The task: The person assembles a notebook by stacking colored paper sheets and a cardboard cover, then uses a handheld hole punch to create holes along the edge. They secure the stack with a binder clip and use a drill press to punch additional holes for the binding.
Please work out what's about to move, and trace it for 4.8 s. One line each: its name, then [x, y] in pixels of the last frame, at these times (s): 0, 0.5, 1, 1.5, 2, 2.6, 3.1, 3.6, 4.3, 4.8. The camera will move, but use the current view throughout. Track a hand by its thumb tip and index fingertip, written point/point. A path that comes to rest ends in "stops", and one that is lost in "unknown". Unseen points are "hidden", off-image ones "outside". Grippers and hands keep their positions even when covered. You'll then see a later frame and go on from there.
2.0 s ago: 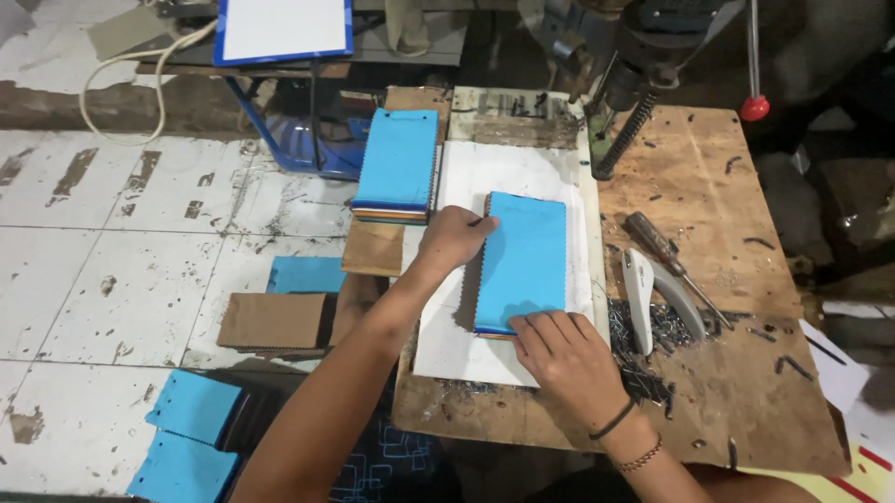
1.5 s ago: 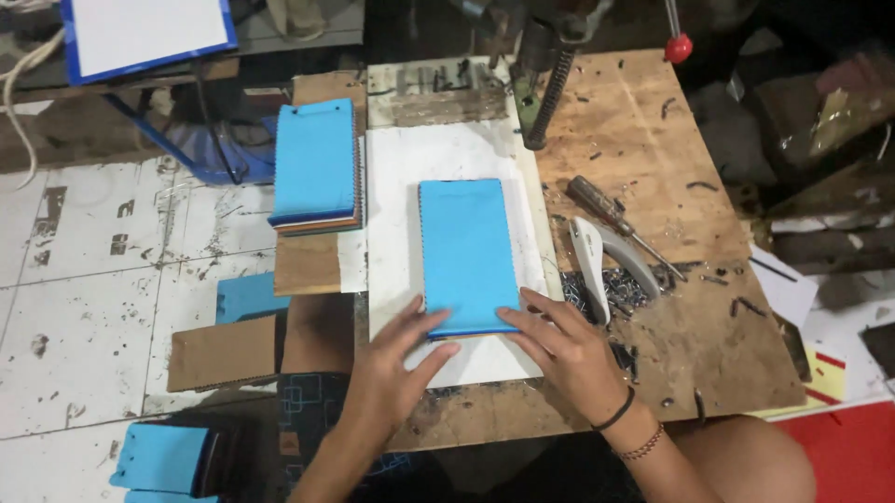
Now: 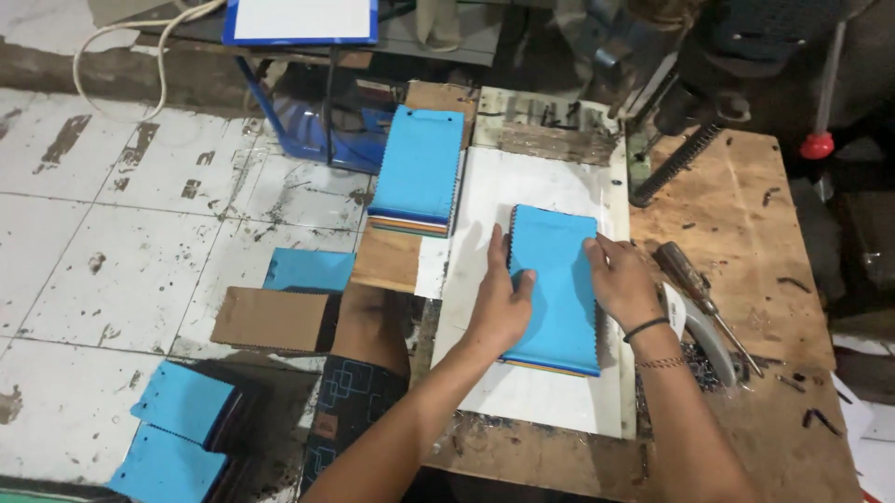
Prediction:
left hand: [529, 273]/[493, 227] [524, 304]/[495, 266] [463, 344]/[478, 311] [516, 383]/[519, 365] [519, 367]/[523, 357] [507, 352]/[507, 345] [509, 360]/[511, 353] [512, 380]/[523, 363] [509, 396]/[486, 327] [527, 410]/[488, 325]
right hand: [589, 244]/[594, 240] [615, 279]/[617, 263] [623, 363]/[614, 324] [564, 384]/[560, 375] [564, 367]/[557, 357] [557, 363]/[554, 355] [569, 368]/[565, 359] [605, 393]/[596, 378] [625, 387]/[603, 360] [581, 400]/[594, 353]

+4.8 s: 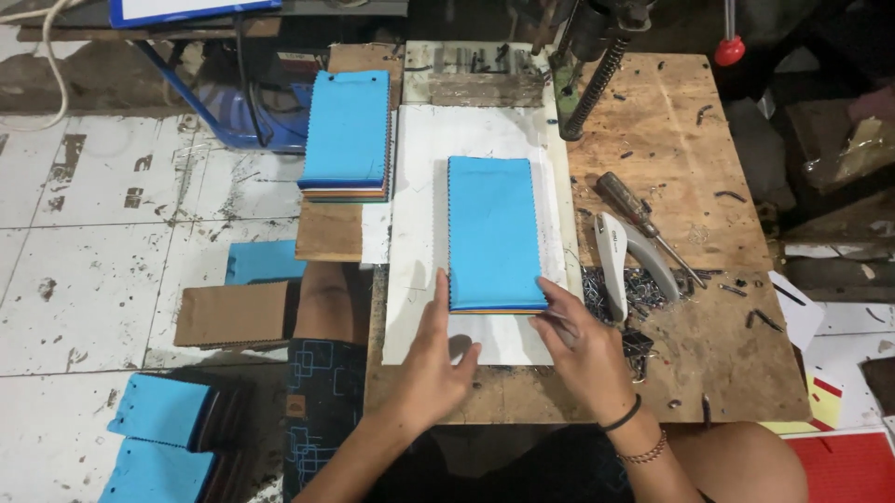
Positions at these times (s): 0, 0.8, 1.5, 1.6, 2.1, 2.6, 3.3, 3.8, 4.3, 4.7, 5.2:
left hand: [482, 344]/[435, 270] [446, 324]/[449, 310] [451, 312]/[454, 305] [450, 311]/[452, 304] [449, 310]/[449, 306] [453, 313]/[443, 313] [466, 326]/[460, 291] [470, 206]/[435, 182] [463, 239]/[459, 213] [456, 322]/[459, 306] [460, 315]/[462, 298]
right hand: [533, 327]/[541, 280] [497, 310]/[496, 285] [491, 299]/[489, 281] [490, 300]/[490, 282] [491, 307]/[489, 285] [491, 300]/[490, 282] [517, 304]/[512, 292] [532, 192]/[536, 181] [549, 216]/[547, 194] [505, 311]/[502, 285] [505, 302]/[503, 283]

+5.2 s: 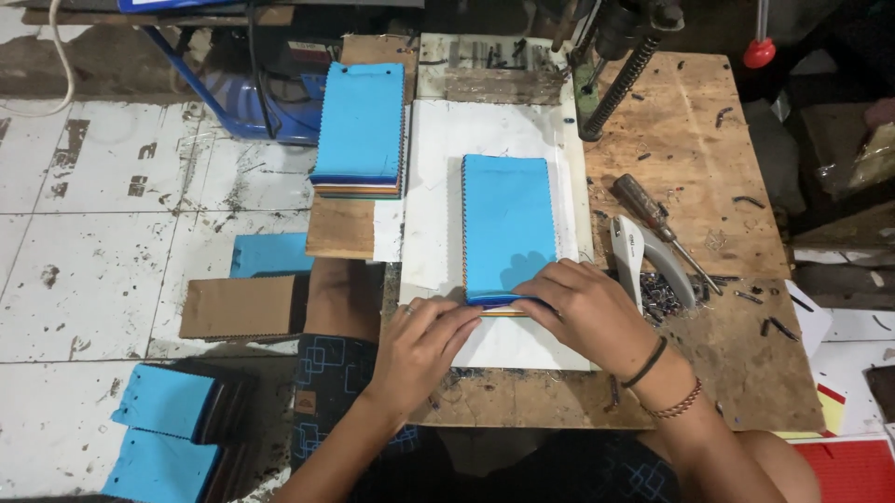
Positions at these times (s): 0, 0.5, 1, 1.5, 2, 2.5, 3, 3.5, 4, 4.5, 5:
black binder clip: hidden [651, 345] [651, 345] [651, 345] [651, 345] [651, 345] [650, 350] [610, 374] [498, 342] [498, 347] [477, 337]
left hand: [473, 322]/[476, 305] [477, 317]/[485, 306] [467, 334]/[454, 290] [469, 322]/[463, 305] [471, 307]/[469, 313] [487, 298]/[483, 323] [491, 298]/[483, 326] [481, 310]/[486, 312] [495, 351]/[478, 318] [489, 338]/[486, 315] [489, 295]/[463, 329]
right hand: [519, 310]/[517, 291] [520, 237]/[522, 225] [498, 324]/[505, 291] [506, 300]/[509, 276] [512, 288]/[511, 265] [507, 313]/[505, 289] [655, 374]/[676, 339] [633, 396]/[619, 362] [531, 363]/[535, 335] [515, 368]/[513, 395] [491, 360]/[487, 389]

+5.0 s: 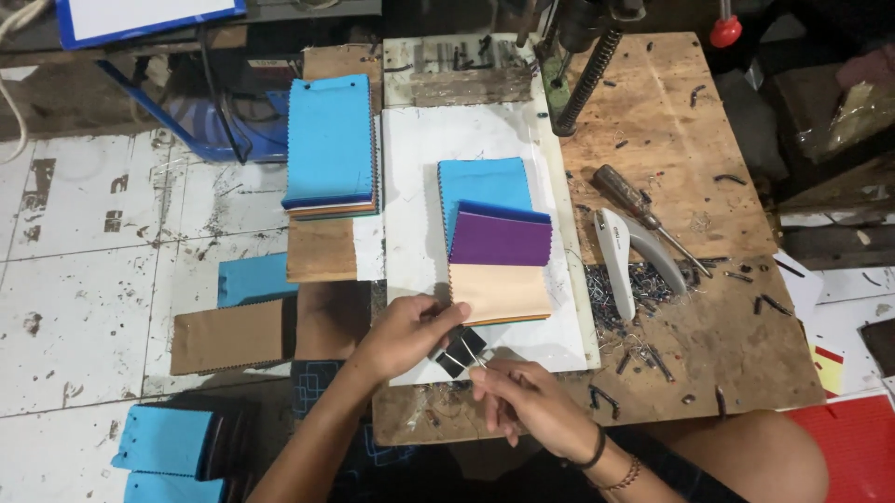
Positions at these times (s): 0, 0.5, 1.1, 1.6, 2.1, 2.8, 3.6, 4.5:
blue-topped stack of colored sheets: [494, 242] [494, 241] [491, 245] [487, 247] [484, 253] [484, 249] [483, 250] [476, 248]
black binder clip: [460, 352] [460, 348] [465, 342] [494, 330] [482, 335] [502, 334] [495, 338] [474, 334]
left hand: [469, 307]/[446, 344] [469, 306]/[449, 336] [469, 308]/[450, 337] [469, 310]/[452, 337] [467, 317]/[440, 348] [512, 327]/[514, 304] [506, 343]/[503, 318] [474, 268]/[489, 261]
right hand: [478, 373]/[478, 401] [475, 360]/[476, 399] [481, 353]/[476, 392] [514, 341]/[496, 372] [505, 341]/[487, 376] [507, 348]/[485, 386] [509, 348]/[487, 379] [602, 293]/[580, 312]

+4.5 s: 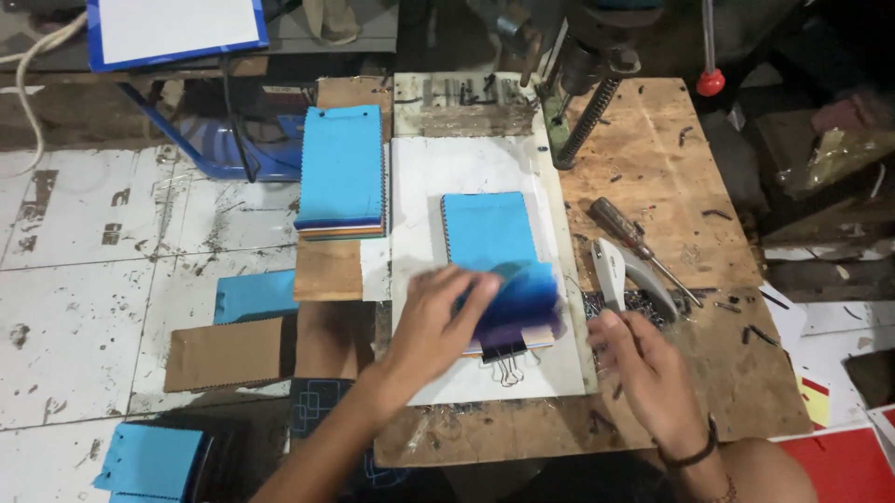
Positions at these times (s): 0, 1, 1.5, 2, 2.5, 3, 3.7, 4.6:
blue-topped stack of colored sheets: [496, 271] [489, 277] [498, 291] [509, 303] [497, 308] [470, 302] [474, 308] [476, 309]
white and gray stapler: [625, 279] [625, 279] [625, 279] [619, 303] [505, 249] [440, 261] [449, 262] [448, 268]
left hand: [494, 290]/[505, 283] [466, 371]/[465, 336] [483, 366]/[473, 334] [433, 233]/[445, 231] [424, 257]/[430, 248] [410, 256]/[409, 250] [412, 252]/[414, 251] [422, 257]/[423, 255]
right hand: [610, 317]/[587, 335] [526, 323]/[540, 296] [651, 276]/[637, 252] [631, 288]/[625, 262] [513, 265]/[489, 229] [448, 271]/[435, 244] [461, 270]/[457, 265] [471, 273]/[462, 273]

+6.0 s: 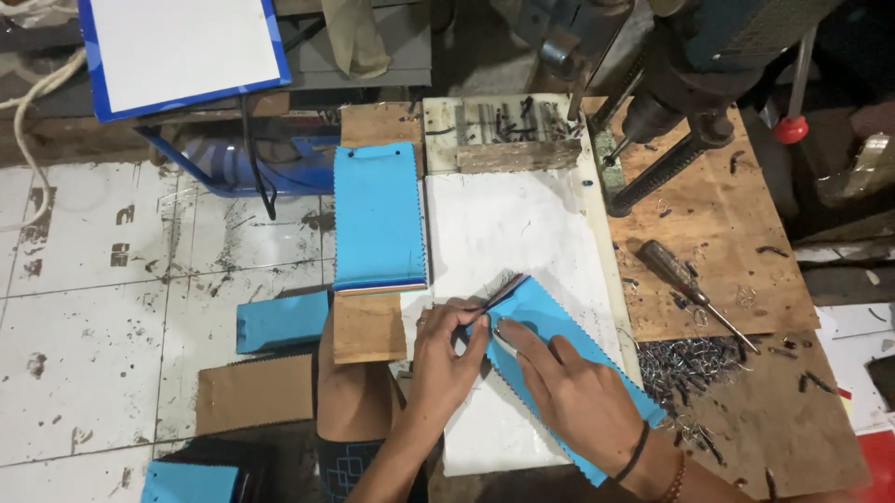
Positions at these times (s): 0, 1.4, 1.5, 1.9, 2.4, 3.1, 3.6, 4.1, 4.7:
blue-topped stack of colored sheets: [559, 366] [552, 385] [560, 385] [569, 394] [562, 365] [562, 365] [566, 366] [564, 352] [571, 314]
white and gray stapler: [520, 349] [584, 356] [627, 349] [690, 346] [765, 384] [765, 384] [765, 384] [765, 384] hidden
left hand: [482, 322]/[482, 321] [480, 334]/[476, 333] [479, 333]/[473, 327] [528, 459]/[476, 396] [566, 349]/[504, 294] [505, 472]/[516, 413] [584, 417]/[501, 390] [529, 386]/[479, 341] [509, 314]/[490, 268]
right hand: [520, 365]/[504, 321] [611, 343]/[593, 299] [669, 329]/[643, 291] [691, 352]/[691, 321] [587, 420]/[573, 436] [596, 291]/[584, 271] [597, 286]/[588, 272] [613, 287]/[606, 274] [639, 296]/[638, 279]

